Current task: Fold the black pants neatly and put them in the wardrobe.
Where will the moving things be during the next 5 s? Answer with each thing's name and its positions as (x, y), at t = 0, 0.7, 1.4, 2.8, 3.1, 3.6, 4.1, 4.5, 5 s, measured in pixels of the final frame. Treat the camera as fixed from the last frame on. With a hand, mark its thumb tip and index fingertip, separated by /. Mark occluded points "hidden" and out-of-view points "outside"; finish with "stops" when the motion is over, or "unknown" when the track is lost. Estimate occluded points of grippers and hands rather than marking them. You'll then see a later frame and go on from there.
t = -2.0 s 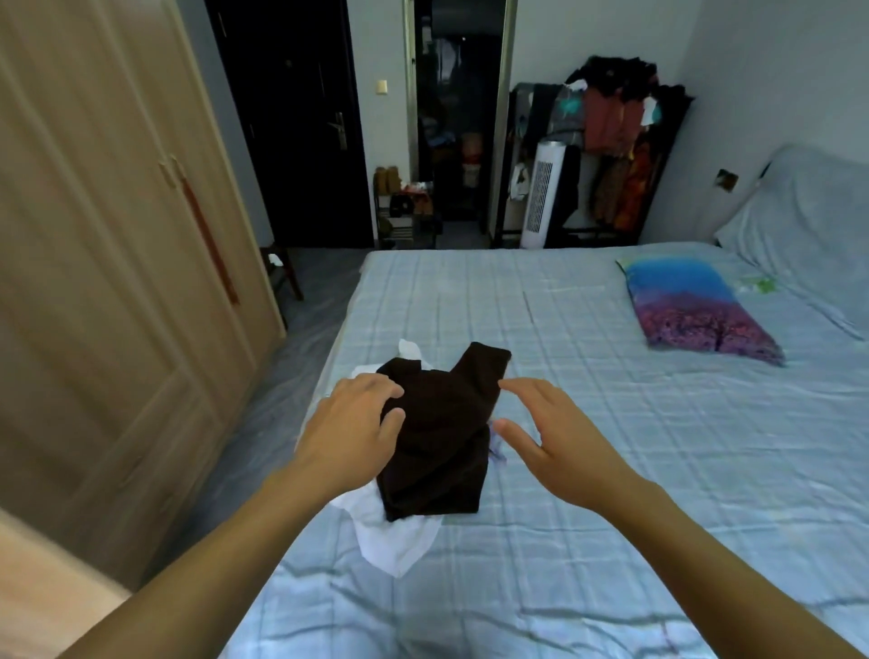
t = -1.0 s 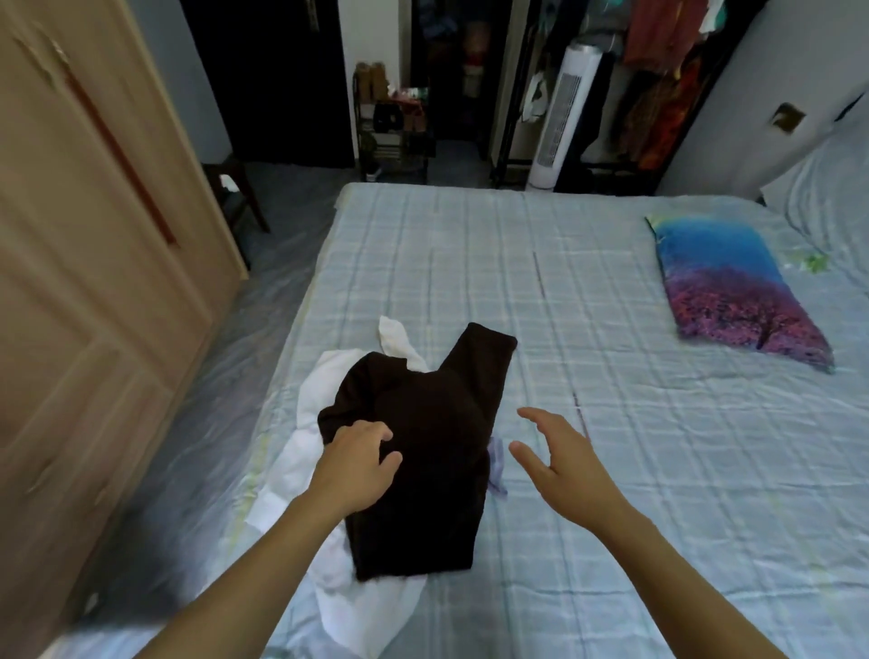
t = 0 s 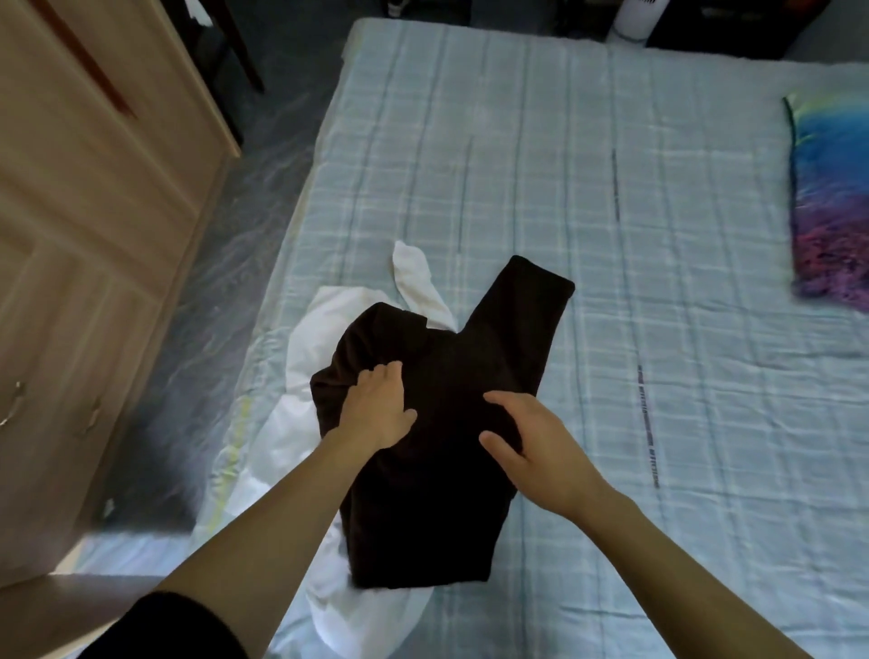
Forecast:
black pants: (434, 435) (484, 481) (657, 458) (554, 409) (545, 405) (533, 407) (545, 403) (575, 403) (602, 462)
left hand: (415, 410)/(395, 365) (608, 397)/(593, 397) (591, 503)/(585, 489) (570, 484)/(566, 463) (567, 494)/(569, 456) (539, 483)/(548, 464) (571, 456)/(572, 456) (668, 477)/(676, 487) (727, 548)/(716, 544)
right hand: (483, 431)/(487, 388) (543, 450)/(552, 424) outside (660, 534)/(674, 500) (604, 550)/(624, 498) (636, 540)/(644, 502) (625, 548)/(674, 500) (634, 526)/(671, 489) outside/(847, 596)

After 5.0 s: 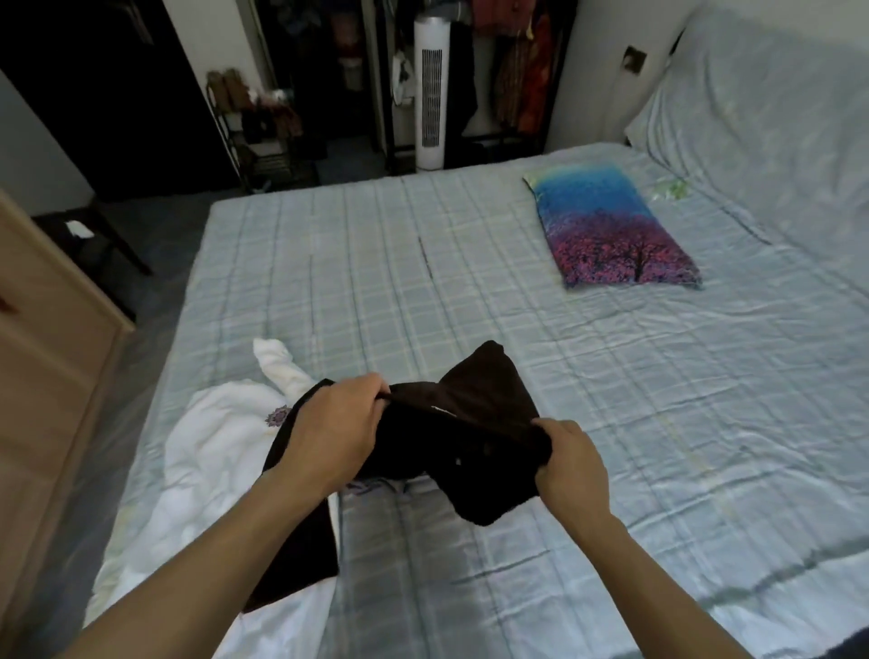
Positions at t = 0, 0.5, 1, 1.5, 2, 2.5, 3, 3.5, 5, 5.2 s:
black pants: (428, 435) (314, 589) outside outside outside outside outside outside outside outside
left hand: (380, 395)/(383, 399) (197, 470)/(206, 486) (100, 589)/(120, 613) outside outside outside outside outside outside/(411, 631) outside
right hand: (550, 467)/(529, 426) (516, 553)/(501, 559) outside (800, 527)/(833, 611) (792, 597)/(783, 571) outside outside (778, 608)/outside outside/(435, 612) outside

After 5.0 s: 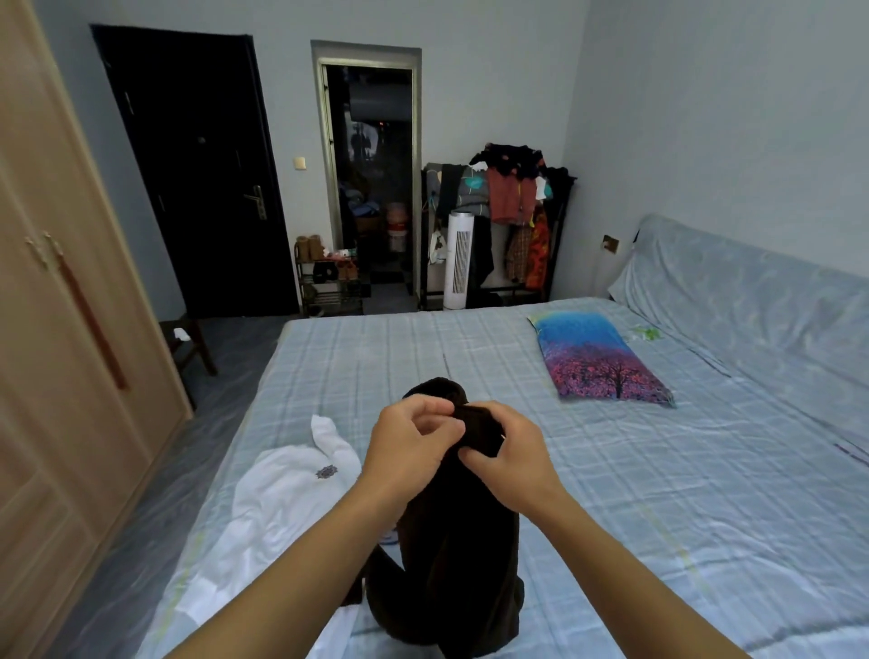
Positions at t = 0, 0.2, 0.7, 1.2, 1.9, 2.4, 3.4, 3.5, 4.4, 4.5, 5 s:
black pants: (455, 550) (462, 556) (485, 564) (499, 557) (502, 568) (512, 481) (657, 298) (671, 319) (512, 245) (507, 196) (544, 152)
left hand: (460, 422)/(451, 399) (438, 456)/(444, 412) (454, 531)/(476, 470) (455, 513)/(494, 444) (456, 524)/(465, 478) (484, 380)/(492, 348) (595, 42)/outside (605, 80)/(594, 20) (480, 158)/(478, 143) (481, 56)/(474, 35) (503, 75)/(501, 35)
right hand: (460, 449)/(457, 413) (487, 464)/(471, 427) (515, 468)/(494, 432) (533, 456)/(521, 425) (537, 457)/(531, 429) (566, 350)/(571, 325) outside (828, 53)/(787, 32) (553, 155)/(551, 156) (562, 59)/(561, 59) (608, 71)/(617, 43)

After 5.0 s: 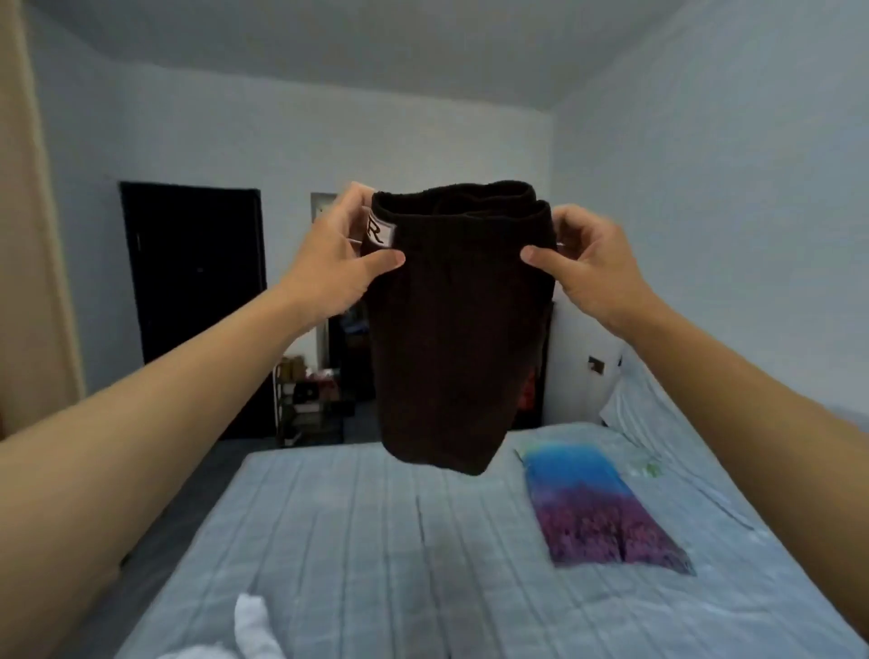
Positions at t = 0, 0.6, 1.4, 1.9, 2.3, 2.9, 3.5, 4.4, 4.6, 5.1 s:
black pants: (455, 340) outside outside outside outside outside outside outside stops
left hand: (401, 259)/(394, 223) outside outside outside/(419, 635) (428, 602)/(421, 573) (422, 579)/(417, 567) (432, 656)/(422, 634) outside outside outside
right hand: (519, 256)/(522, 232) outside outside (520, 658)/(516, 637) (499, 588)/(494, 574) (473, 578)/(470, 573) outside/(452, 632) outside outside outside

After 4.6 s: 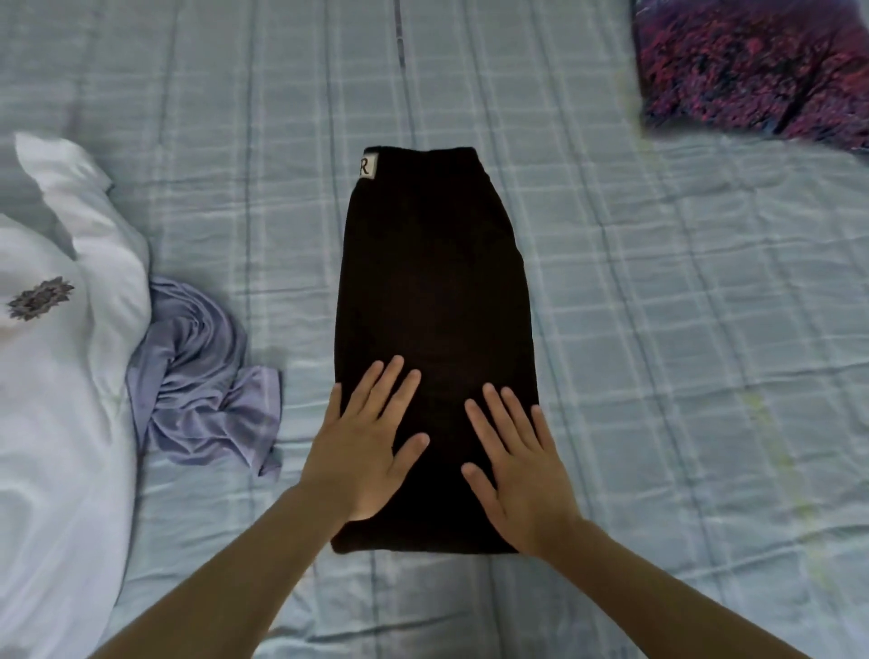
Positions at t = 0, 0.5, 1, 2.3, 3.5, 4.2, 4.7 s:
black pants: (436, 353) (436, 353) (435, 348) (446, 471) (434, 340) (426, 344) (426, 344)
left hand: (421, 430)/(411, 368) (419, 500)/(426, 453) (345, 573)/(403, 486) (358, 589)/(358, 529) (424, 318)/(402, 268) (415, 306)/(402, 259) (415, 320)/(400, 267)
right hand: (470, 458)/(477, 402) (469, 496)/(477, 430) (494, 553)/(472, 464) outside/(581, 501) (479, 299)/(510, 289) (428, 295)/(439, 248) (430, 347)/(443, 290)

